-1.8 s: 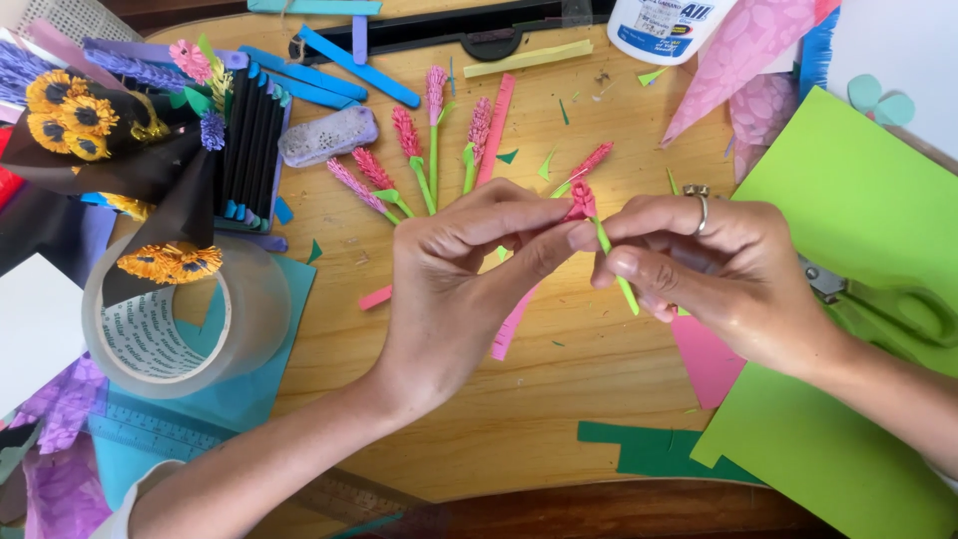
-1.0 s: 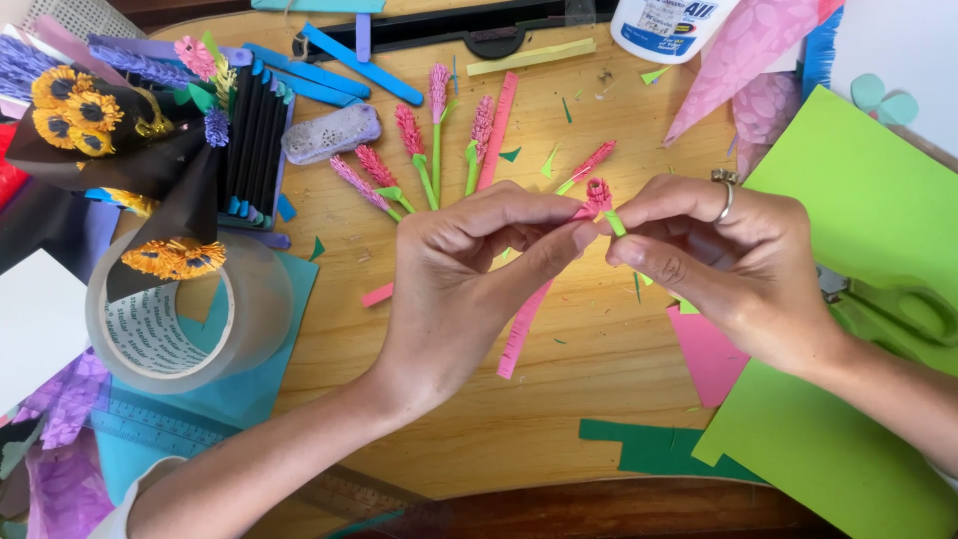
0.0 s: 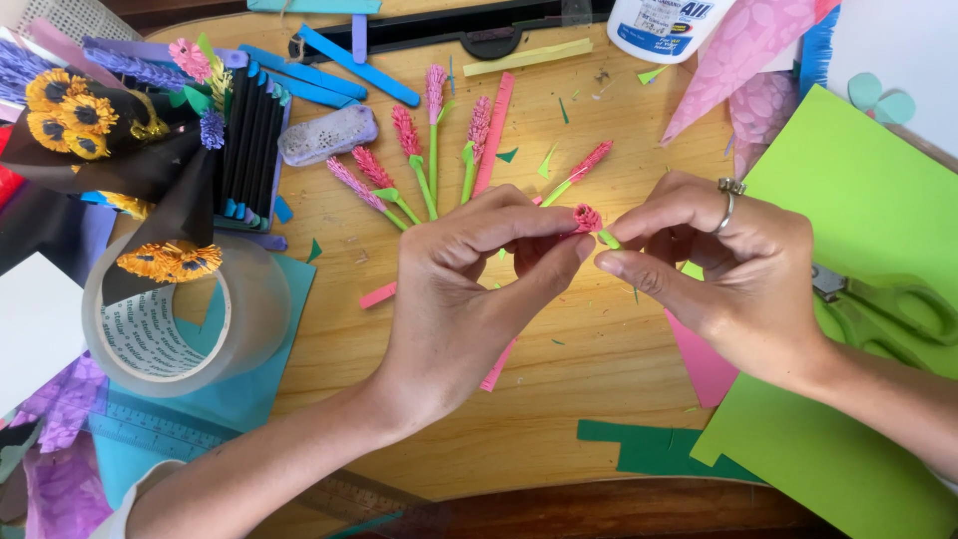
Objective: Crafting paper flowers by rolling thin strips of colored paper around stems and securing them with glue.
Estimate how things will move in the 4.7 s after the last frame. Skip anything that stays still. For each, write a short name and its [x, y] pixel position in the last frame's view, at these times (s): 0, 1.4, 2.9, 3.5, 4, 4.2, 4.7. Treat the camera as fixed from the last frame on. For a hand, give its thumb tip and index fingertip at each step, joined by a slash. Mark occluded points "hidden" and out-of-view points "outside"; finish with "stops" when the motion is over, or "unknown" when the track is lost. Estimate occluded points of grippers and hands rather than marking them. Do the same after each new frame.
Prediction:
pink fringed paper flower with green stem: [600, 232] [607, 218] [612, 238] [615, 250] [609, 239] [618, 229] [619, 224]
left hand: [585, 249]/[595, 223] [592, 254]/[600, 215] [608, 267]/[601, 243] [607, 271]/[607, 255] [596, 260]/[598, 235] [602, 265]/[605, 222] [604, 264]/[608, 225]
right hand: [604, 260]/[615, 239] [626, 251]/[613, 227] [608, 262]/[623, 242] [603, 275]/[623, 264] [634, 263]/[609, 245] [639, 251]/[616, 238] [635, 246]/[622, 230]

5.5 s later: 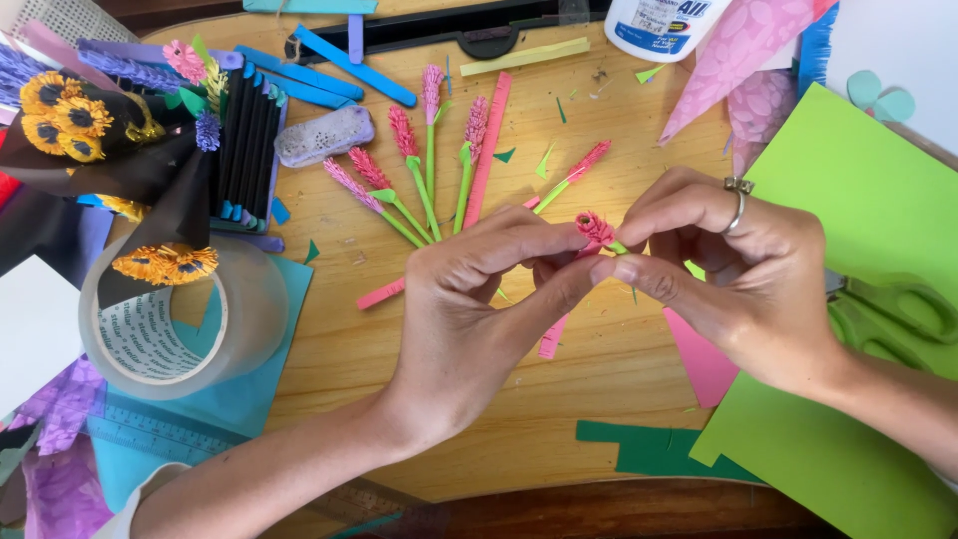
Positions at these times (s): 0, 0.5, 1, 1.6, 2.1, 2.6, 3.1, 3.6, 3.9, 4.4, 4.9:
pink fringed paper flower with green stem: [611, 243] [610, 253] [601, 246] [614, 231] [614, 253] [605, 253] [621, 224] [616, 234] [616, 241] [618, 250] [618, 260]
left hand: [607, 276]/[609, 250] [609, 282]/[611, 249] [594, 267]/[599, 239] [603, 272]/[602, 241] [612, 282]/[607, 276] [597, 265]/[606, 263] [600, 271]/[604, 234] [606, 273]/[609, 241] [608, 275]/[609, 258] [610, 283]/[608, 273] [613, 291]/[615, 276]
right hand: [611, 269]/[621, 246] [608, 272]/[626, 252] [623, 277]/[611, 248] [626, 263]/[623, 243] [613, 279]/[629, 254] [637, 279]/[604, 256] [651, 252]/[630, 237] [632, 259]/[627, 247] [626, 266]/[630, 247] [622, 274]/[631, 253] [613, 284]/[634, 262]

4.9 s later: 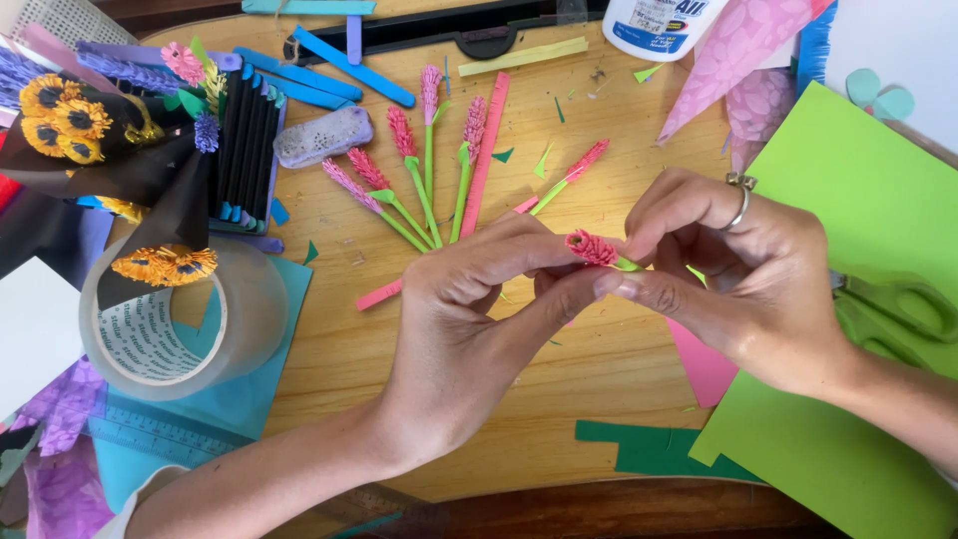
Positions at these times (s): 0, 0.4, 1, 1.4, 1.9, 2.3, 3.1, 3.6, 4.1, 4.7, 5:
pink fringed paper flower with green stem: [614, 259] [597, 250] [610, 237] [615, 228] [612, 237] [609, 252] [602, 219] [608, 224] [610, 222] [607, 239] [608, 241]
left hand: [609, 290]/[610, 275] [594, 265]/[598, 268] [599, 270]/[600, 250] [597, 271]/[600, 236] [602, 275]/[605, 248] [604, 282]/[609, 265] [581, 252]/[586, 225] [584, 250]/[593, 232] [585, 252]/[588, 239] [590, 258]/[593, 260] [594, 261]/[596, 251]
right hand: [610, 284]/[630, 261] [627, 275]/[595, 267] [644, 259]/[618, 249] [640, 254]/[625, 239] [631, 265]/[625, 245] [618, 277]/[625, 252] [637, 261]/[609, 248] [638, 258]/[618, 241] [631, 257]/[624, 237] [616, 270]/[623, 245] [617, 275]/[625, 247]

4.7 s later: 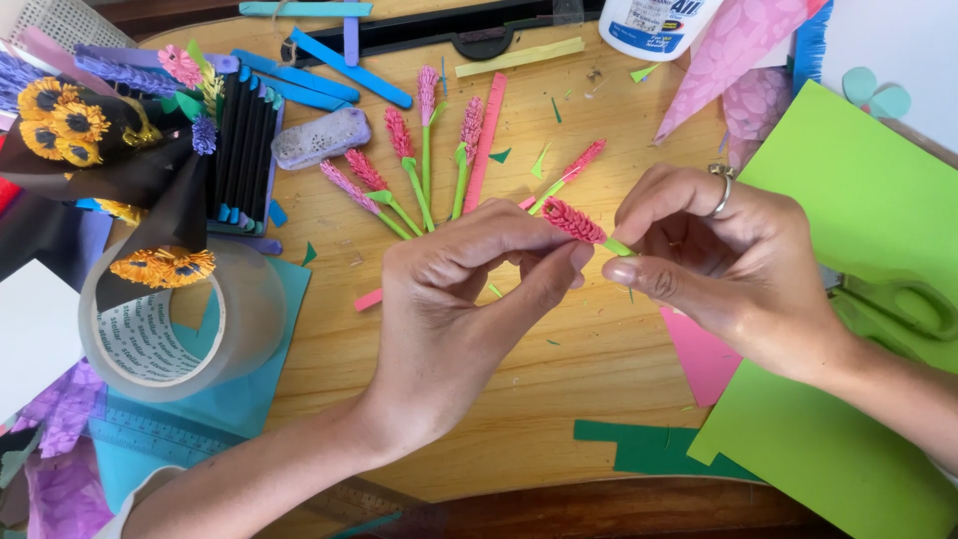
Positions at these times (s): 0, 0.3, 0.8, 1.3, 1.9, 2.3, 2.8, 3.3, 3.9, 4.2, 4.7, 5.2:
pink fringed paper flower with green stem: [603, 240] [604, 241] [605, 249] [592, 244] [577, 239] [568, 225] [576, 249] [571, 234] [564, 228] [561, 238] stops
left hand: [585, 258]/[589, 260] [590, 261]/[592, 251] [598, 272]/[591, 275] [591, 260]/[590, 251] [573, 256]/[575, 235] [560, 247]/[563, 221] [570, 248]/[566, 251] [572, 252]/[571, 243] [563, 250]/[565, 233] [562, 258]/[561, 243] stops
right hand: [613, 269]/[620, 245] [614, 275]/[622, 247] [604, 283]/[618, 255] [622, 274]/[597, 272] [583, 261]/[576, 257] [569, 289]/[568, 244] [589, 272]/[580, 240] [591, 257]/[589, 240] [580, 263]/[583, 241] [649, 186]/[609, 149] [629, 105]/[602, 86] [649, 103]/[587, 81]

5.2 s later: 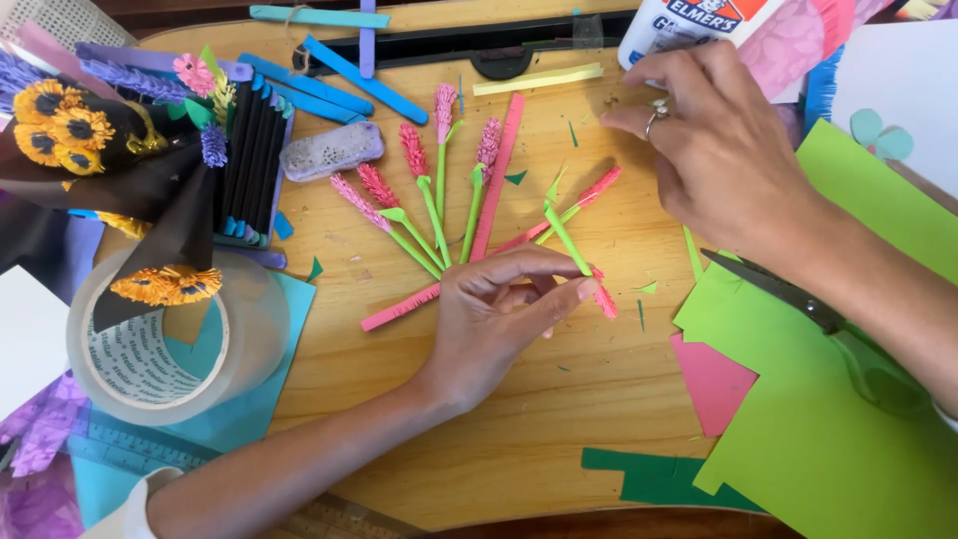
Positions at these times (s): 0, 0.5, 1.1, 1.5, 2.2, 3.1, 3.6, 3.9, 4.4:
pink fringed paper flower with green stem: [584, 266] [558, 247] [567, 256] [563, 253] [562, 251] [570, 268] stops
left hand: [586, 291]/[585, 275] [566, 270]/[566, 262] [569, 277]/[569, 265] [566, 276]/[567, 264] [568, 274]/[568, 268] [580, 289]/[580, 271] [581, 293]/[577, 272] [579, 292]/[573, 275] [581, 291]/[580, 269]
right hand: [673, 136]/[612, 111] [654, 263]/[610, 247] [657, 252]/[590, 248] [671, 259]/[588, 242] [687, 252]/[596, 242] [590, 294]/[597, 270] [589, 303]/[587, 280] stops

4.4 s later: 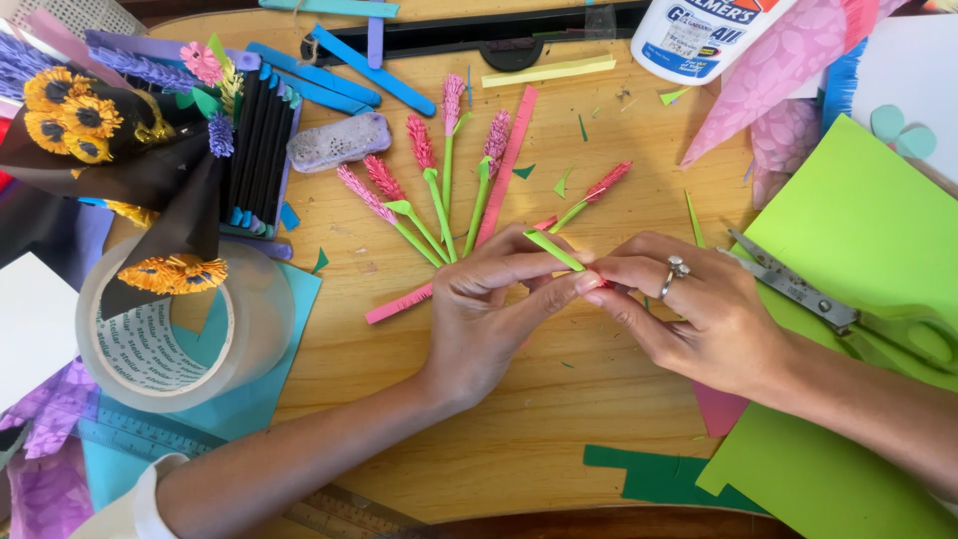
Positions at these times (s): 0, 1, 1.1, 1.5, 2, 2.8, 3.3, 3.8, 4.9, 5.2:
pink fringed paper flower with green stem: [578, 266] [597, 335] [598, 334] [598, 283] [591, 267] [588, 278] [592, 271] [594, 266] [602, 275] [602, 278]
left hand: [586, 286]/[585, 264] [610, 333]/[616, 316] [611, 332]/[621, 321] [587, 318]/[588, 237] [589, 285]/[595, 258] [586, 281]/[593, 271] [592, 290]/[592, 255] [593, 285]/[603, 252] [594, 294]/[604, 266] [591, 294]/[602, 276]
right hand: [595, 293]/[593, 273] [639, 264]/[593, 237] [645, 273]/[604, 240] [649, 269]/[628, 227] [636, 263]/[624, 228] [633, 270]/[615, 251] [616, 270]/[615, 251] [622, 269]/[622, 253] [619, 277]/[630, 254] [618, 280]/[629, 253]

